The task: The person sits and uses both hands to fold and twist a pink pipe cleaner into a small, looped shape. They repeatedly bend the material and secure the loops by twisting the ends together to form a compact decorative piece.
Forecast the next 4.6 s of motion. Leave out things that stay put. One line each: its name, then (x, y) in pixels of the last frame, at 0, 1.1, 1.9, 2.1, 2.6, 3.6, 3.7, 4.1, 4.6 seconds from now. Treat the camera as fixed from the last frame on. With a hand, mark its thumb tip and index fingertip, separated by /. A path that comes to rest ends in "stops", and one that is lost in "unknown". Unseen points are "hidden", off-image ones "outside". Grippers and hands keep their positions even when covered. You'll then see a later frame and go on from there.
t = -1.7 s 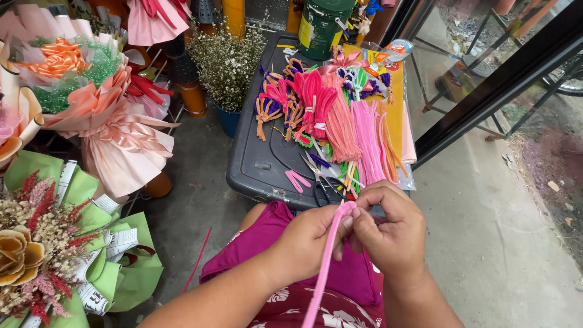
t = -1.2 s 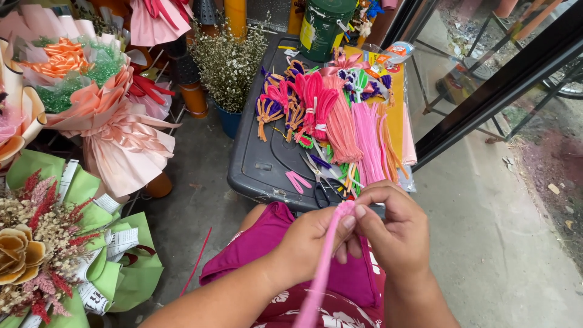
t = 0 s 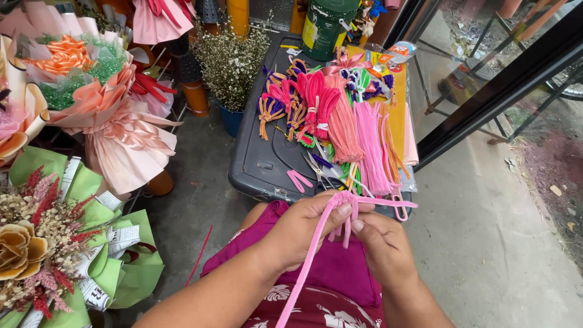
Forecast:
left hand: (348, 205)/(369, 206) (347, 206)/(352, 206) (345, 208)/(348, 195) (342, 208)/(347, 198) (344, 210)/(348, 198) (345, 212)/(348, 199) (348, 211)/(348, 199) (348, 217)/(347, 211) (356, 219)/(360, 211)

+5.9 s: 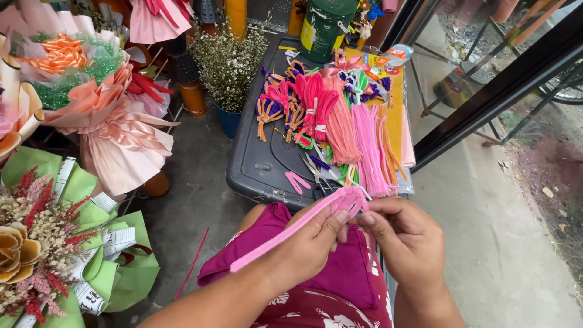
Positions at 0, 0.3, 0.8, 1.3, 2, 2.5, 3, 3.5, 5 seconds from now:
pink pipe cleaner petal: (352, 200) (349, 207) (347, 202) (351, 206) (370, 201) (376, 215) (365, 214) (353, 224) (379, 216)
left hand: (344, 212)/(348, 232) (349, 216)/(355, 209) (349, 215)/(351, 221) (350, 219)/(350, 235) (356, 255)/(351, 217) (352, 218)/(358, 209) (346, 218)/(349, 215) (360, 236)/(364, 209) (367, 204)/(376, 200)
right hand: (366, 215)/(366, 209) (356, 216)/(358, 219) (357, 211)/(357, 213) (360, 216)/(358, 218) (360, 209)/(343, 214) (367, 223)/(350, 225) (355, 220)/(345, 231) (355, 233)/(348, 254) (377, 222)/(358, 237)

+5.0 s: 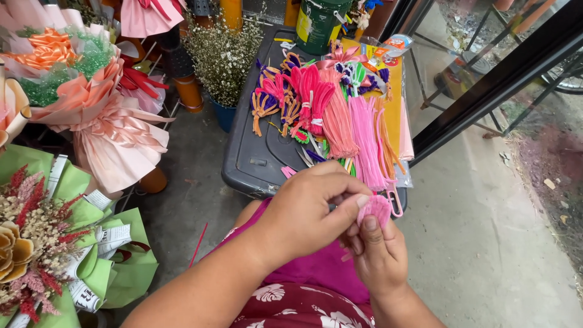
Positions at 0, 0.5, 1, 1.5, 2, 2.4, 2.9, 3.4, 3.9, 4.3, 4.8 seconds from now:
pink pipe cleaner petal: (374, 211) (369, 212) (365, 213) (375, 216) (375, 214) (371, 214) (354, 213) (363, 207) (358, 216) (345, 191) (342, 187)
left hand: (361, 200)/(370, 196) (352, 210)/(346, 211) (366, 209)/(370, 205) (372, 204)/(375, 204) (359, 208)/(361, 205) (360, 205)/(357, 207) (366, 214)/(364, 219) (370, 228)/(350, 218) (361, 226)/(358, 228) (360, 197)/(358, 197) (358, 193)/(356, 192)
right hand: (373, 218)/(354, 233) (363, 222)/(347, 234) (362, 220)/(346, 245) (365, 220)/(348, 242) (368, 221)/(348, 234) (361, 218)/(345, 248) (343, 228)/(340, 255) (357, 232)/(343, 246) (348, 235)/(346, 259) (352, 222)/(372, 207) (356, 214)/(364, 205)

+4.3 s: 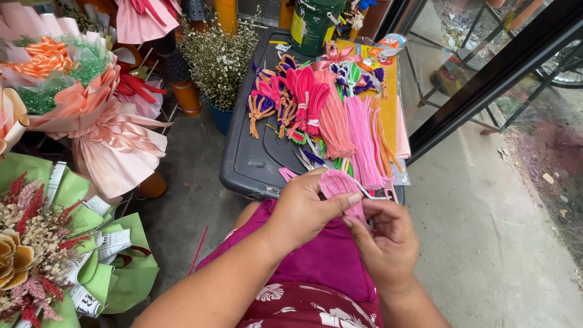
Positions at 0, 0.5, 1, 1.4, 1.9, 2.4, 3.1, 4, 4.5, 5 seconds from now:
pink pipe cleaner petal: (341, 190) (337, 187) (337, 187) (340, 212) (343, 207) (342, 201) (352, 210) (324, 153) (344, 208) (347, 208)
left hand: (355, 196)/(353, 196) (353, 192)/(351, 191) (356, 196)/(351, 195) (333, 181)/(335, 183) (344, 206)/(341, 208) (343, 199)/(348, 202) (351, 209)/(339, 217) (322, 157)/(326, 161) (351, 194)/(352, 213) (330, 207)/(332, 210)
right hand: (348, 221)/(368, 205) (351, 212)/(359, 203) (360, 209)/(360, 204) (373, 210)/(367, 209) (355, 202)/(352, 205) (384, 190)/(393, 167) (360, 216)/(355, 211) (340, 215)/(341, 214) (356, 191)/(349, 194) (360, 215)/(351, 217)

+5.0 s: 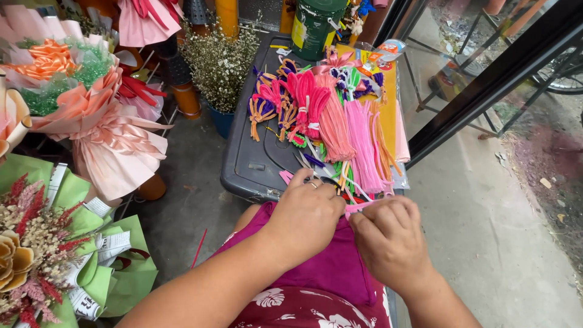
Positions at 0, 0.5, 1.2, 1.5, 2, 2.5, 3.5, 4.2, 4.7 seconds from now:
pink pipe cleaner petal: (349, 210) (352, 237) (333, 211) (329, 224) (346, 219) (355, 211) (357, 219) (334, 241) (351, 248)
left hand: (332, 210)/(334, 213) (347, 225)/(341, 232) (334, 209)/(332, 220) (341, 214)/(347, 219) (352, 223)/(354, 225) (349, 211)/(345, 216) (342, 215)/(346, 220) (352, 230)/(354, 244) (344, 250)/(334, 250)
right hand: (362, 217)/(353, 219) (351, 225)/(353, 231) (333, 238)/(352, 207) (352, 221)/(345, 216) (365, 229)/(361, 227) (360, 207)/(361, 211) (362, 217)/(359, 214) (374, 235)/(363, 228) (345, 254)/(349, 240)

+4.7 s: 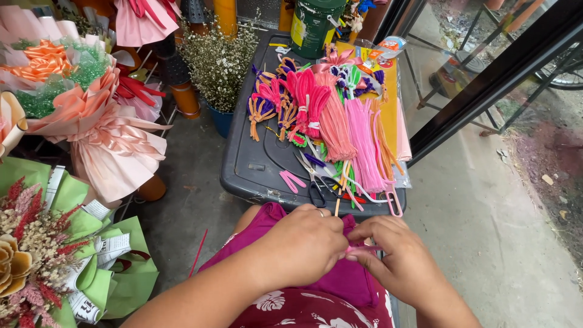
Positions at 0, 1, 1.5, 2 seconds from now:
pink pipe cleaner petal: (353, 250) (366, 214) (366, 218) (360, 216)
left hand: (346, 252)/(336, 252) (359, 233)/(363, 238) (353, 236)/(345, 243) (350, 237)/(349, 241)
right hand: (347, 256)/(352, 242) (361, 243)/(351, 243) (352, 230)/(362, 204) (347, 222)/(351, 199)

